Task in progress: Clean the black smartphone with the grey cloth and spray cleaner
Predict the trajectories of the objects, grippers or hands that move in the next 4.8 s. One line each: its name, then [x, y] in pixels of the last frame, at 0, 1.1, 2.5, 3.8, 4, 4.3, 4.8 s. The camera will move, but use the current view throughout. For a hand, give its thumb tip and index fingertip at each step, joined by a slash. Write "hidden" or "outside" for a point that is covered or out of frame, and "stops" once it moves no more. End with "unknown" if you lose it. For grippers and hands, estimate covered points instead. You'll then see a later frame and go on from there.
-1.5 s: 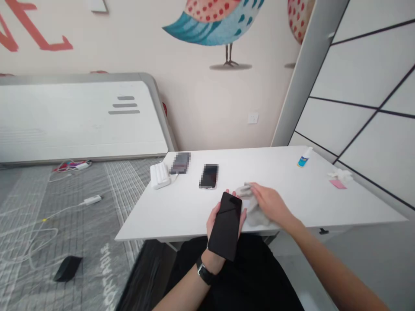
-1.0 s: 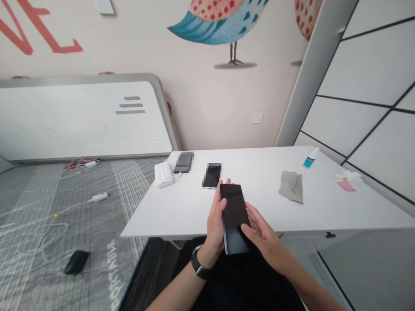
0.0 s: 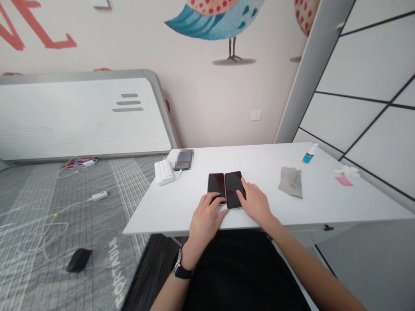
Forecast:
grey cloth: [290, 181] [290, 181] [276, 189] [265, 206] [270, 183] [278, 171] [271, 199]
left hand: [226, 209]/[227, 200] [224, 206]/[226, 200] [273, 227]/[272, 207] [252, 194]/[248, 207] [256, 168]/[256, 172] [265, 184]/[268, 183] [264, 206]/[259, 189]
right hand: [239, 190]/[241, 178] [240, 189]/[237, 182] [282, 197]/[280, 201] [288, 192]/[290, 197] [293, 165]/[288, 165] [307, 179]/[299, 179] [281, 196]/[274, 186]

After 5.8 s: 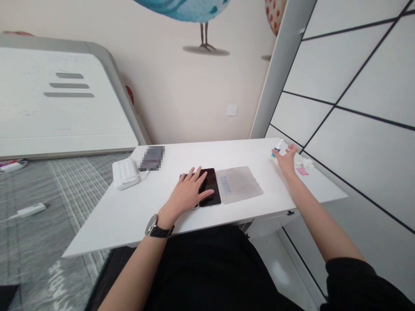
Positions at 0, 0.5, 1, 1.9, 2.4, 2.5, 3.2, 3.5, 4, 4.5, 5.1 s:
black smartphone: [210, 186] [210, 186] [210, 186] [210, 186] [210, 186] [210, 186] [210, 186] [210, 186] [208, 185] [206, 201] [209, 217]
smartphone with light-coloured edges: [188, 189] [188, 189] [188, 189] [188, 189] [188, 189] [188, 189] [188, 191] [183, 187] [180, 186] stops
grey cloth: [239, 184] [239, 184] [239, 184] [239, 184] [239, 184] [239, 184] [239, 184] [239, 184] [238, 185] [242, 185] [221, 197]
small blue and white spray bottle: [278, 149] [270, 160] [266, 183] [254, 181] [256, 182] [256, 181] [285, 154] [283, 153] [282, 157] stops
left hand: [211, 190]/[206, 174] [200, 212]/[200, 191] [198, 210]/[199, 193] unknown
right hand: [273, 148]/[289, 140] [265, 152]/[260, 152] [261, 177]/[255, 161] [250, 181]/[241, 170] [251, 183]/[243, 173] [250, 184]/[242, 174] [276, 155]/[282, 151] [275, 156]/[285, 151] [241, 171]/[242, 163] [260, 165]/[260, 171] [213, 233]/[209, 199]

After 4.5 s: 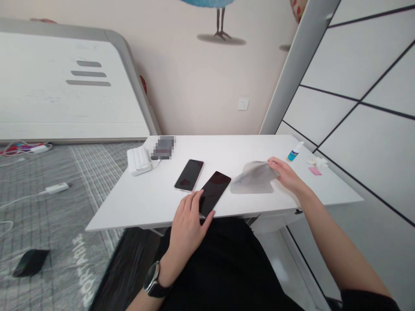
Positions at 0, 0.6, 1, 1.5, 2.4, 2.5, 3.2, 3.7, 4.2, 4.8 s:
black smartphone: [213, 192] [215, 207] [214, 211] [216, 204] [223, 200] [228, 196] [222, 198] [226, 195] [226, 196] [220, 200]
grey cloth: [253, 178] [231, 188] [230, 190] [234, 187] [237, 195] [241, 183] [238, 182] [242, 185] [242, 192] [234, 199]
left hand: [212, 209]/[205, 191] [225, 214]/[209, 186] [222, 213]/[208, 186] [224, 214]/[210, 185] [226, 214]/[211, 185] [226, 214]/[211, 184] [226, 214]/[209, 185] [227, 214]/[210, 184] [227, 215]/[211, 185] [223, 214]/[211, 186]
right hand: [271, 161]/[269, 167] [220, 223]/[217, 190] [217, 231]/[214, 193] [220, 222]/[218, 188] [234, 218]/[228, 194] [233, 203]/[230, 182] [222, 203]/[224, 180] [232, 199]/[232, 180] [239, 212]/[235, 191] [231, 227]/[226, 201]

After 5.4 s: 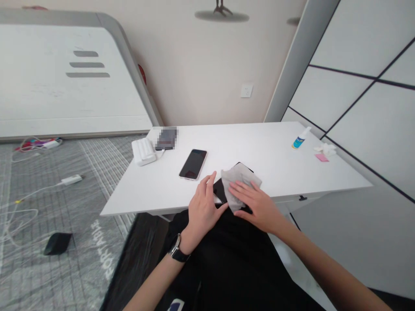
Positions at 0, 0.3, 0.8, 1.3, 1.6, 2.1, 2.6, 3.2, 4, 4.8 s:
black smartphone: [220, 188] [224, 186] [230, 182] [226, 185] [222, 193] [229, 182] [231, 182] [227, 185] [230, 183] [238, 168]
grey cloth: [240, 184] [241, 169] [249, 169] [244, 181] [235, 174] [248, 168] [251, 180] [243, 184] [244, 168] [233, 178]
right hand: [233, 214]/[227, 189] [220, 194]/[223, 171] [238, 183]/[235, 167] [237, 202]/[232, 181] [213, 204]/[214, 177] [234, 183]/[233, 166] [245, 197]/[239, 179] [238, 208]/[233, 186] [232, 184]/[233, 166] [213, 203]/[213, 179]

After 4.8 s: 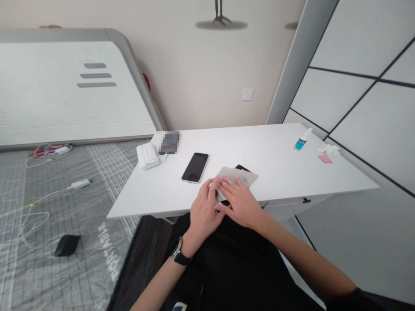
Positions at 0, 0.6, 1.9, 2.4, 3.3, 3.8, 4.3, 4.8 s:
black smartphone: [239, 171] [227, 190] [241, 172] [226, 196] [230, 183] [234, 178] [239, 176] [241, 173]
grey cloth: [234, 181] [243, 175] [235, 185] [239, 177] [250, 183] [241, 191] [234, 190] [235, 184]
right hand: [214, 206]/[215, 182] [221, 195]/[224, 173] [215, 223]/[215, 187] [217, 205]/[220, 176] [241, 202]/[237, 180] [233, 219]/[227, 191] [220, 231]/[215, 196] [213, 215]/[213, 185]

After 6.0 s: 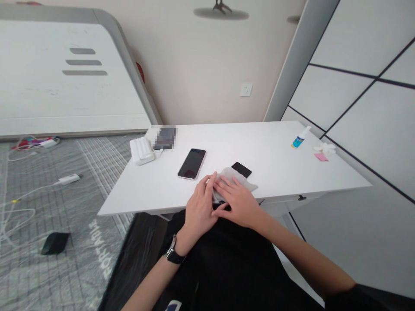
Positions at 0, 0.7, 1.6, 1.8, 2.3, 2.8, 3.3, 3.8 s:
black smartphone: [239, 170] [235, 175] [227, 185] [239, 171] [224, 187] [228, 183] [232, 178] [233, 178]
grey cloth: [233, 181] [231, 189] [242, 171] [232, 183] [236, 173] [246, 178] [239, 194] [229, 198]
right hand: [210, 215]/[211, 182] [215, 232]/[211, 194] [235, 183]/[234, 166] [213, 214]/[213, 181] [223, 189]/[225, 167] [239, 187]/[237, 167] [236, 211]/[230, 184] [220, 229]/[215, 193]

